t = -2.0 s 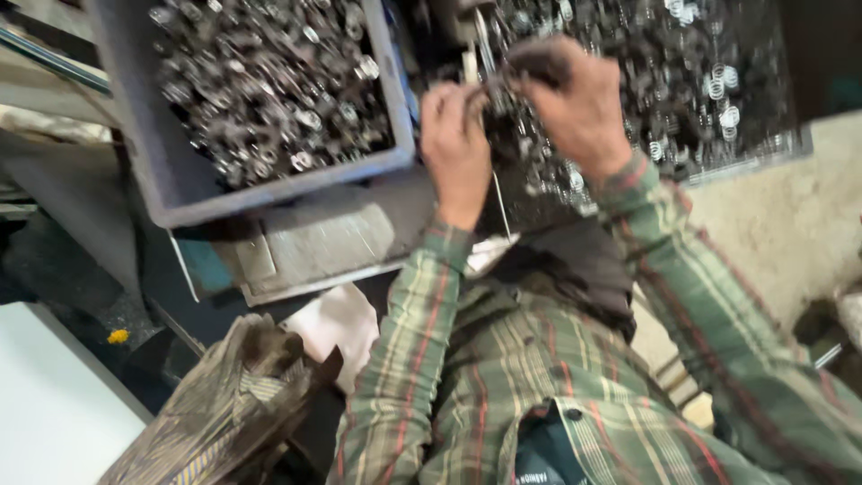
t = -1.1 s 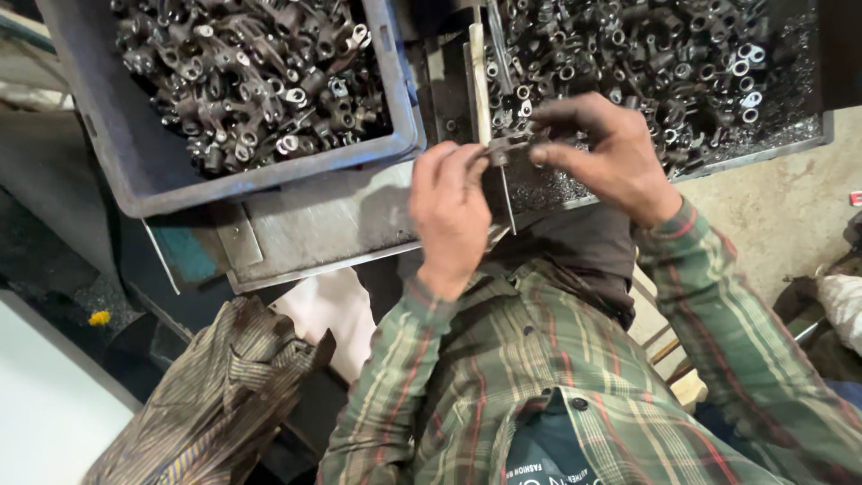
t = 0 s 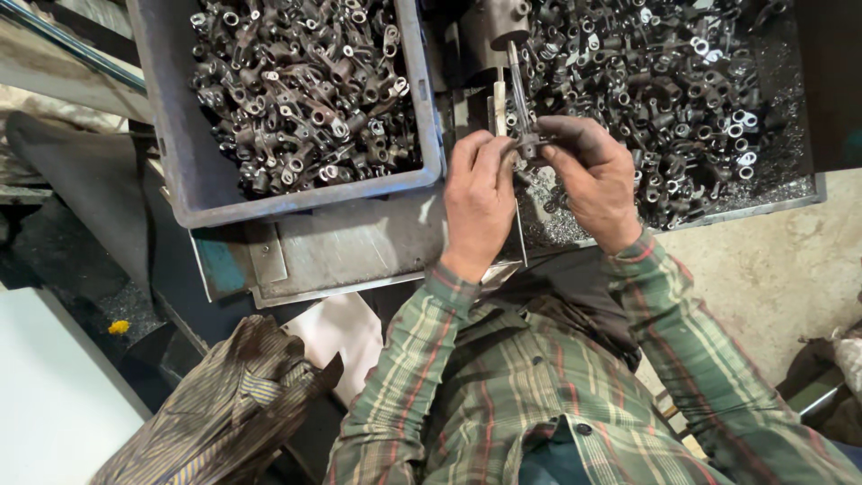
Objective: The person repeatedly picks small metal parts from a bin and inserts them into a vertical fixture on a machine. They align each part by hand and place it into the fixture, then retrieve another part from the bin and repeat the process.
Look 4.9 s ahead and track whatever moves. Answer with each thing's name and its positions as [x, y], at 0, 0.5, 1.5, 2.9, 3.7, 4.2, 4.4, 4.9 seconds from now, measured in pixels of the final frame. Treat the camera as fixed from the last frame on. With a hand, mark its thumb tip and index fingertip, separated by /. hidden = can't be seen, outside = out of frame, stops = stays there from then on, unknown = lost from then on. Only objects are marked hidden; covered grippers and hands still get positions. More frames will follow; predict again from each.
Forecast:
small metal rocker arm: [528, 144] [521, 137] [519, 114] hidden hidden hidden hidden hidden
small metal rocker arm: hidden hidden hidden hidden [526, 138] [521, 126] [520, 119] [518, 117]
left hand: [509, 156]/[506, 140] [502, 153]/[506, 134] [499, 129]/[501, 107] [457, 178]/[452, 156] [508, 151]/[508, 131] [506, 135]/[483, 98] [503, 133]/[499, 105] [496, 131]/[501, 112]
right hand: [547, 148]/[543, 123] [537, 117]/[531, 102] [543, 85]/[529, 80] [573, 130]/[597, 115] [545, 139]/[544, 117] [531, 86]/[529, 142] [532, 76]/[507, 119] [535, 73]/[501, 103]

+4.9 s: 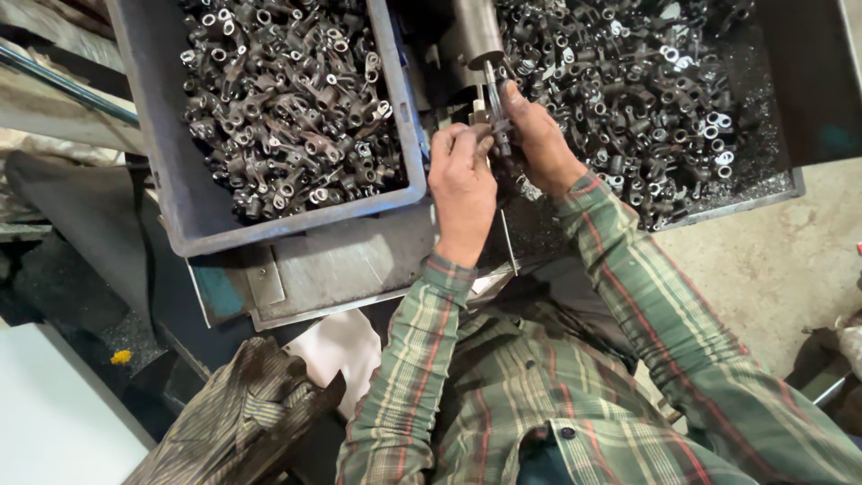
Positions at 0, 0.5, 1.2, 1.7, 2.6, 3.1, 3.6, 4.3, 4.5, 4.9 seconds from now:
small metal rocker arm: [500, 131] [490, 124] [337, 148] hidden hidden hidden hidden hidden hidden hidden
small metal rocker arm: hidden hidden hidden [639, 85] [511, 163] [515, 161] [509, 152] [502, 135] [498, 139] [496, 143]
left hand: [479, 146]/[483, 128] [482, 138]/[480, 126] [347, 180]/[348, 164] [451, 187]/[436, 170] [502, 182]/[473, 151] [502, 169]/[482, 138] [491, 158]/[471, 147] [478, 161]/[484, 129] [488, 168]/[480, 129] [484, 174]/[480, 140]
right hand: [514, 88]/[483, 118] [501, 91]/[477, 123] [594, 114]/[623, 87] [646, 76]/[669, 68] [531, 156]/[535, 145] [530, 173]/[528, 146] [530, 159]/[529, 138] [520, 140]/[518, 123] [515, 143]/[516, 120] [508, 152]/[514, 127]

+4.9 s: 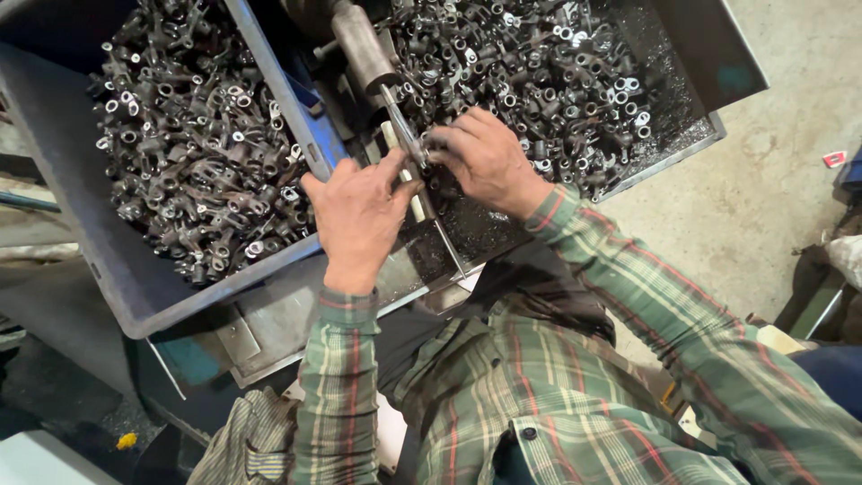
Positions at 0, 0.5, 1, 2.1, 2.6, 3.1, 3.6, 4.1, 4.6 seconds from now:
small metal rocker arm: [419, 154] [392, 171] hidden hidden hidden hidden hidden hidden hidden
small metal rocker arm: hidden hidden hidden [427, 149] [417, 139] [432, 185] hidden hidden hidden
small metal rocker arm: hidden hidden hidden hidden hidden hidden hidden [440, 168] [426, 154]
left hand: [416, 186]/[403, 154] [388, 189]/[383, 176] [398, 173]/[372, 152] [403, 162]/[404, 156] [407, 158]/[400, 156] [418, 194]/[407, 194] [338, 160]/[323, 142] [430, 182]/[410, 174] [410, 172]/[409, 164]
right hand: [434, 159]/[432, 134] [471, 186]/[474, 161] [550, 122]/[563, 127] [428, 105]/[439, 152] [425, 103]/[417, 140] [449, 151]/[450, 196] [566, 94]/[578, 81] [454, 144]/[454, 143] [427, 118]/[446, 164]

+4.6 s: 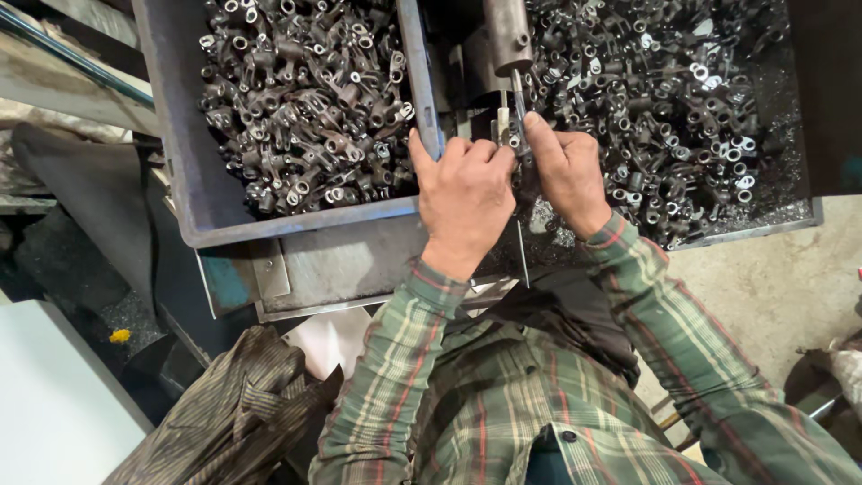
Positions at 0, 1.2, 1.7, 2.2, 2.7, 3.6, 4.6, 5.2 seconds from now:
small metal rocker arm: hidden hidden hidden [554, 171] [526, 167] [524, 155] [507, 146] hidden
left hand: [503, 166]/[505, 158] [510, 158]/[497, 159] [369, 119]/[380, 98] [537, 205]/[512, 145] [521, 189]/[502, 155] [509, 163]/[494, 148] [501, 163]/[496, 146] [384, 117]/[394, 105]
right hand: [534, 117]/[532, 168] [536, 114]/[514, 154] [602, 129]/[633, 110] [576, 175]/[567, 153] [546, 162]/[550, 148] [545, 113]/[538, 159] [527, 111]/[516, 160] [571, 187]/[608, 173]

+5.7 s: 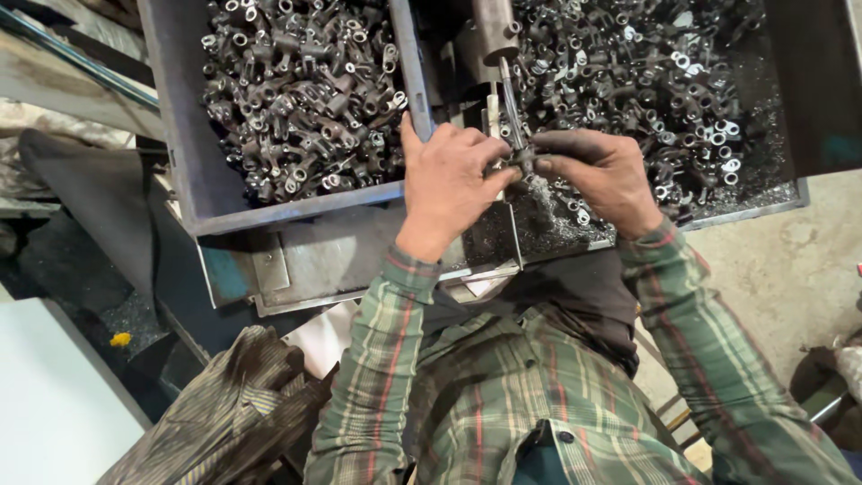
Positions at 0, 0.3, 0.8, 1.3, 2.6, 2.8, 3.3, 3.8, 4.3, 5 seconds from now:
small metal rocker arm: [525, 159] [520, 152] [518, 134] [517, 124] hidden hidden hidden hidden hidden hidden
small metal rocker arm: hidden hidden hidden hidden [541, 165] [527, 158] [519, 147] [518, 136] [516, 131] [510, 174]
left hand: [518, 174]/[504, 154] [508, 161]/[502, 154] [495, 143]/[499, 138] [492, 145]/[498, 122] [525, 188]/[509, 147] [515, 177]/[504, 167] [497, 157]/[496, 153] [492, 150]/[498, 139] [494, 142]/[498, 134] [500, 178]/[494, 172]
right hand: [548, 164]/[541, 139] [541, 153]/[534, 131] [532, 96]/[536, 149] [529, 87]/[511, 116] [563, 148]/[557, 139] [540, 129]/[538, 132] [538, 114]/[530, 150] [527, 97]/[523, 147] [529, 91]/[500, 123] [527, 136]/[510, 193]

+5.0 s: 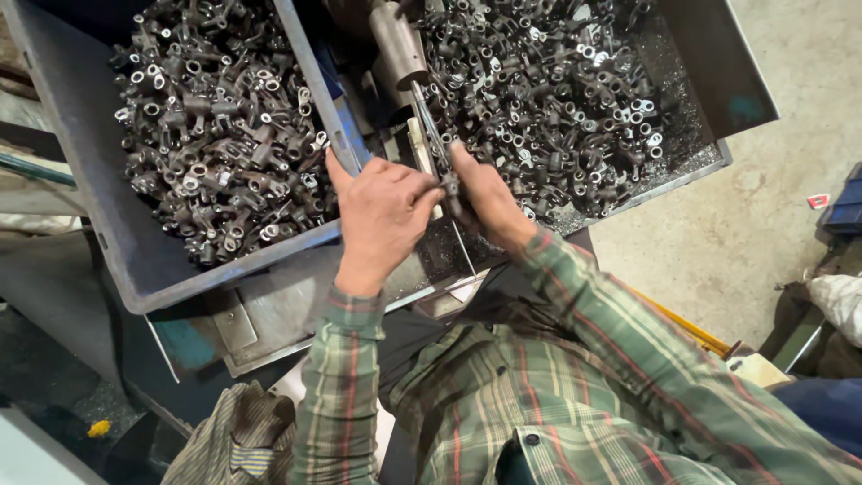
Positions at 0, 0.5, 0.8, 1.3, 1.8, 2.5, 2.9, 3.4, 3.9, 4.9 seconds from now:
small metal rocker arm: hidden hidden [606, 95] [458, 167] [449, 150] [436, 139] [435, 140] [448, 179] hidden hidden
left hand: [439, 192]/[431, 188] [279, 144]/[294, 124] [410, 149]/[401, 139] [450, 183]/[443, 174] [432, 168]/[430, 165] [426, 156]/[425, 150] [427, 160]/[425, 160] [436, 190]/[429, 189] [317, 143]/[319, 127] [452, 189]/[420, 161]
right hand: [460, 145]/[457, 203] [600, 104]/[615, 83] [606, 105]/[612, 100] [482, 171]/[471, 149] [466, 150]/[458, 130] [448, 128]/[454, 129] [443, 117]/[433, 149] [466, 163]/[457, 205] [611, 133]/[613, 113] [467, 147]/[469, 136]

